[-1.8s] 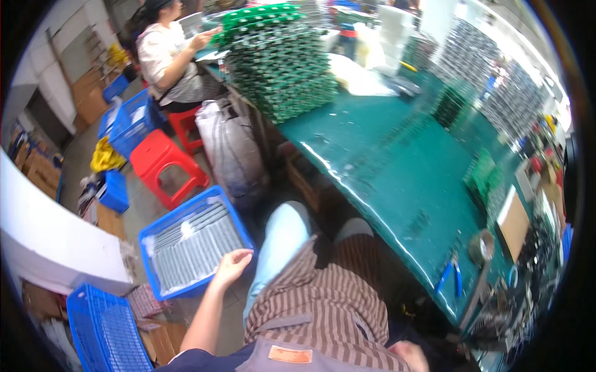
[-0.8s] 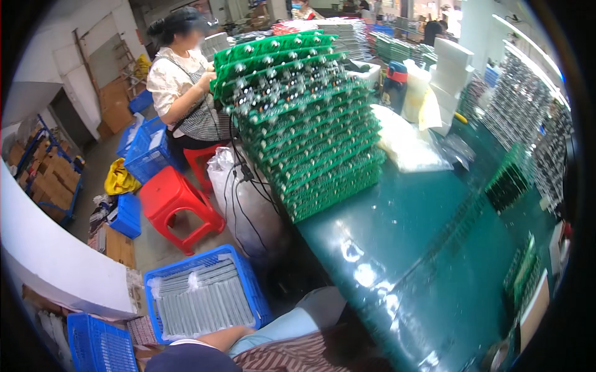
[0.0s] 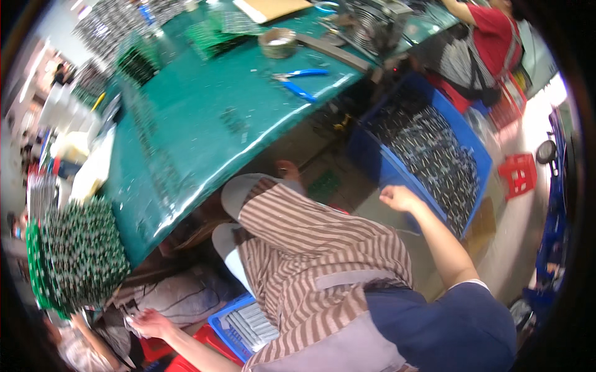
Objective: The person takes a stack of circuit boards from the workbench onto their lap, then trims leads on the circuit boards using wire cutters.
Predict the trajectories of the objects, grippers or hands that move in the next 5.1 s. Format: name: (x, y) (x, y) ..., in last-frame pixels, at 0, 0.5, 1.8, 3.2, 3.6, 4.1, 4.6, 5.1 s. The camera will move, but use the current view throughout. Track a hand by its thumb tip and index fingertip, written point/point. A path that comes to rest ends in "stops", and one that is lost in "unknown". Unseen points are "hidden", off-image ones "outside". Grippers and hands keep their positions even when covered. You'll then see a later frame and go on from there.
thin bare green board: (323, 186) (323, 186) (316, 194) (232, 25) stops
left hand: (128, 319)/(136, 316) (126, 249)/(143, 242) (123, 258)/(130, 248) (186, 235)/(195, 227) unknown
right hand: (379, 199)/(382, 195) (364, 225)/(365, 227) (321, 199)/(322, 198) (266, 6)/(260, 6) (204, 46)/(198, 54) (61, 230)/(82, 226) (59, 237)/(76, 235) (61, 248)/(78, 237)

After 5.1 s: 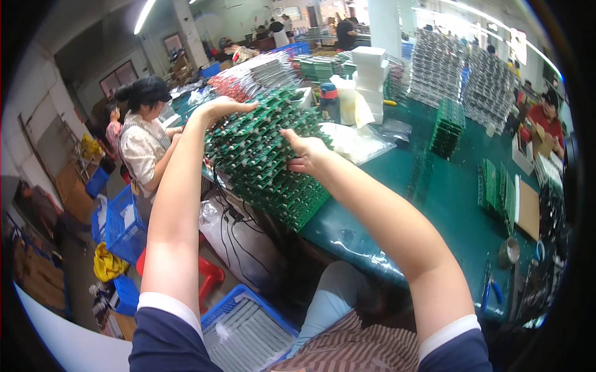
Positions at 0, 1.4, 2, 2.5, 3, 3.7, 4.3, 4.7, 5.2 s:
stack of green circuit boards: (259, 138) (344, 180) (380, 346) (379, 340) (386, 340) (402, 336) (372, 317) stops
green circuit board with components: hidden (360, 156) (390, 343) (381, 352) (391, 348) (403, 345) (430, 340) (421, 335) (418, 325)
blue-handled wire cutters: (490, 288) (490, 288) (490, 288) (490, 288) (490, 288) (490, 288) (484, 352) (477, 321) (469, 314)
left hand: (261, 105)/(247, 110) (379, 149)/(303, 146) (419, 355)/(378, 360) outside (394, 352)/(396, 344) (397, 352)/(414, 341) (423, 340)/(434, 320) (413, 289)/(432, 300) (410, 292)/(446, 297)
right hand: (279, 128)/(294, 143) (372, 164)/(351, 162) (400, 317)/(387, 315) (389, 324)/(371, 321) (387, 321)/(382, 301) (476, 303)/(498, 290) (472, 358)/(471, 350) (455, 321)/(459, 319) (448, 315)/(457, 312)

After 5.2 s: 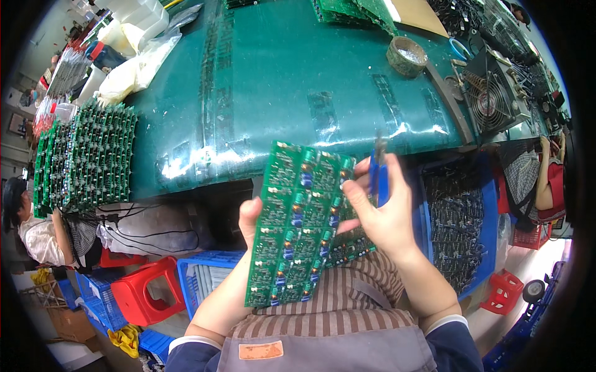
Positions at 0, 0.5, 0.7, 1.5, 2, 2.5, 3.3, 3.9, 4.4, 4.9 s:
green circuit board with components: (298, 225) (285, 221) (311, 227) (298, 220) (298, 211) (295, 219) (278, 230) (281, 228) (277, 225) (270, 223)
blue-handled wire cutters: (379, 170) (346, 167) (364, 174) (347, 171) (346, 169) (346, 172) (334, 177) (330, 177) (325, 177) (320, 190)
left hand: (236, 197)/(320, 162) (244, 177)/(305, 155) (285, 178)/(319, 160) (277, 168)/(303, 163) (282, 163)/(307, 163) (277, 169)/(305, 167) (231, 190)/(287, 169) (231, 185)/(288, 167) (225, 185)/(272, 169) (216, 181)/(260, 164)
right hand: (344, 184)/(362, 168) (338, 183)/(353, 143) (355, 180)/(373, 150) (340, 172)/(357, 140) (341, 169)/(354, 142) (339, 174)/(355, 144) (325, 194)/(350, 162) (321, 197)/(346, 163) (318, 195)/(344, 159) (316, 206)/(339, 168)

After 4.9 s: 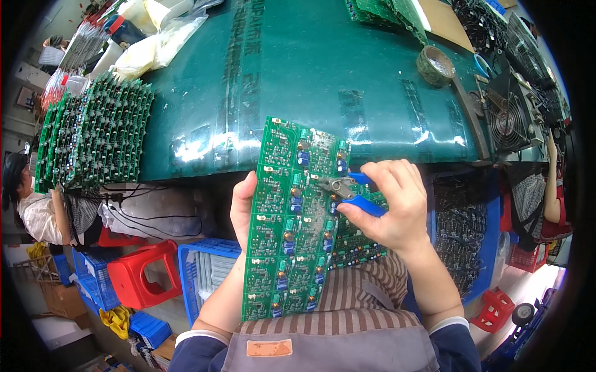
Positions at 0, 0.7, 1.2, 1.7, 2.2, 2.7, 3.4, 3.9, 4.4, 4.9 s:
green circuit board with components: (293, 220) (293, 218) (294, 218) (294, 216) (289, 210) (288, 209) (287, 210) (276, 202) stops
blue-handled wire cutters: (349, 192) (344, 197) (341, 201) (340, 201) (334, 219) (335, 220) (332, 225) (328, 239) stops
left hand: (238, 172)/(289, 159) (243, 165)/(290, 153) (246, 166)/(301, 149) (246, 162)/(300, 145) (245, 150)/(306, 133) (244, 150)/(301, 131) (242, 149)/(301, 131) (218, 141)/(276, 116) (224, 136)/(277, 115) (223, 134)/(274, 111)
right hand: (338, 206)/(365, 170) (334, 212)/(359, 175) (330, 216)/(356, 183) (330, 216)/(353, 183) (325, 234)/(347, 196) (325, 237)/(349, 204) (320, 240)/(344, 206) (317, 253)/(338, 217) (314, 255)/(335, 220) (317, 259)/(336, 221)

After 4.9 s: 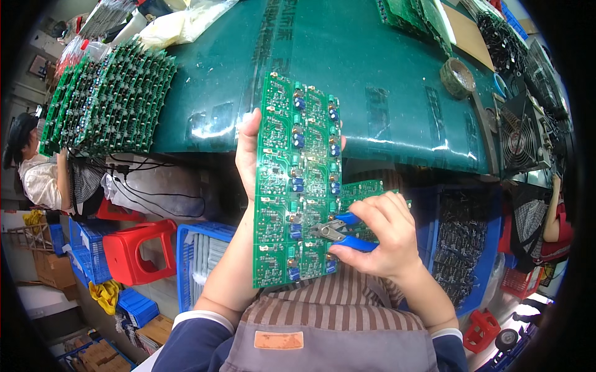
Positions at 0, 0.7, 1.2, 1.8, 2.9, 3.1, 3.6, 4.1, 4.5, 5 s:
green circuit board with components: (299, 181) (298, 179) (287, 172) (290, 171) (297, 170) (304, 171) (306, 168) (305, 169) (304, 170) (313, 179)
blue-handled wire cutters: (341, 232) (343, 236) (338, 245) (335, 247) (339, 248) (323, 244) (323, 247) (322, 249) (326, 245) (328, 219)
left hand: (252, 111)/(306, 95) (258, 103)/(311, 93) (245, 95)/(289, 85) (250, 96)/(296, 86) (257, 97)/(299, 88) (262, 96)/(306, 91) (266, 102)/(306, 95) unknown
right hand: (329, 248)/(353, 212) (331, 251)/(356, 217) (329, 258)/(350, 223) (324, 260)/(348, 226) (325, 263)/(348, 225) (313, 259)/(334, 220) (312, 261)/(333, 223) (310, 264)/(333, 225) (313, 262)/(336, 221) (317, 238)/(340, 196)

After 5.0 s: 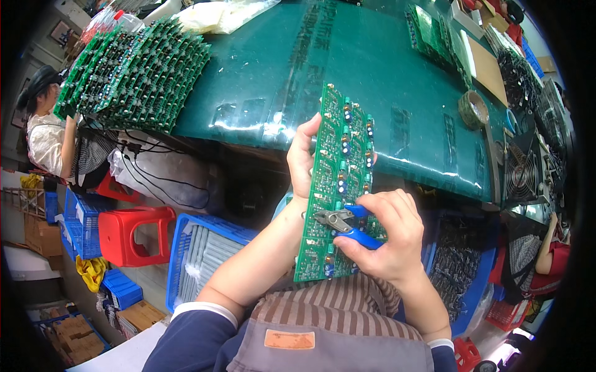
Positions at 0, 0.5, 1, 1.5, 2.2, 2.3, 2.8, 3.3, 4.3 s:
green circuit board with components: (337, 184) (335, 184) (332, 184) (332, 183) (347, 199) (348, 199) (345, 199) (344, 198) (352, 207)
blue-handled wire cutters: (346, 223) (342, 225) (340, 226) (338, 225) (364, 204) (363, 205) (358, 206) (355, 210) (376, 182)
left hand: (317, 112)/(357, 113) (309, 114)/(349, 109) (307, 115)/(347, 112) (308, 111)/(348, 111) (331, 127)/(375, 134) (332, 129)/(375, 136) (329, 128)/(372, 134) (328, 130)/(369, 134) (334, 145)/(375, 146)
right hand: (333, 240)/(361, 203) (328, 241)/(356, 203) (329, 240)/(355, 207) (325, 242)/(353, 205) (349, 219)/(376, 186) (348, 221)/(376, 189) (344, 221)/(373, 187) (346, 222)/(371, 192) (364, 192)/(392, 167)

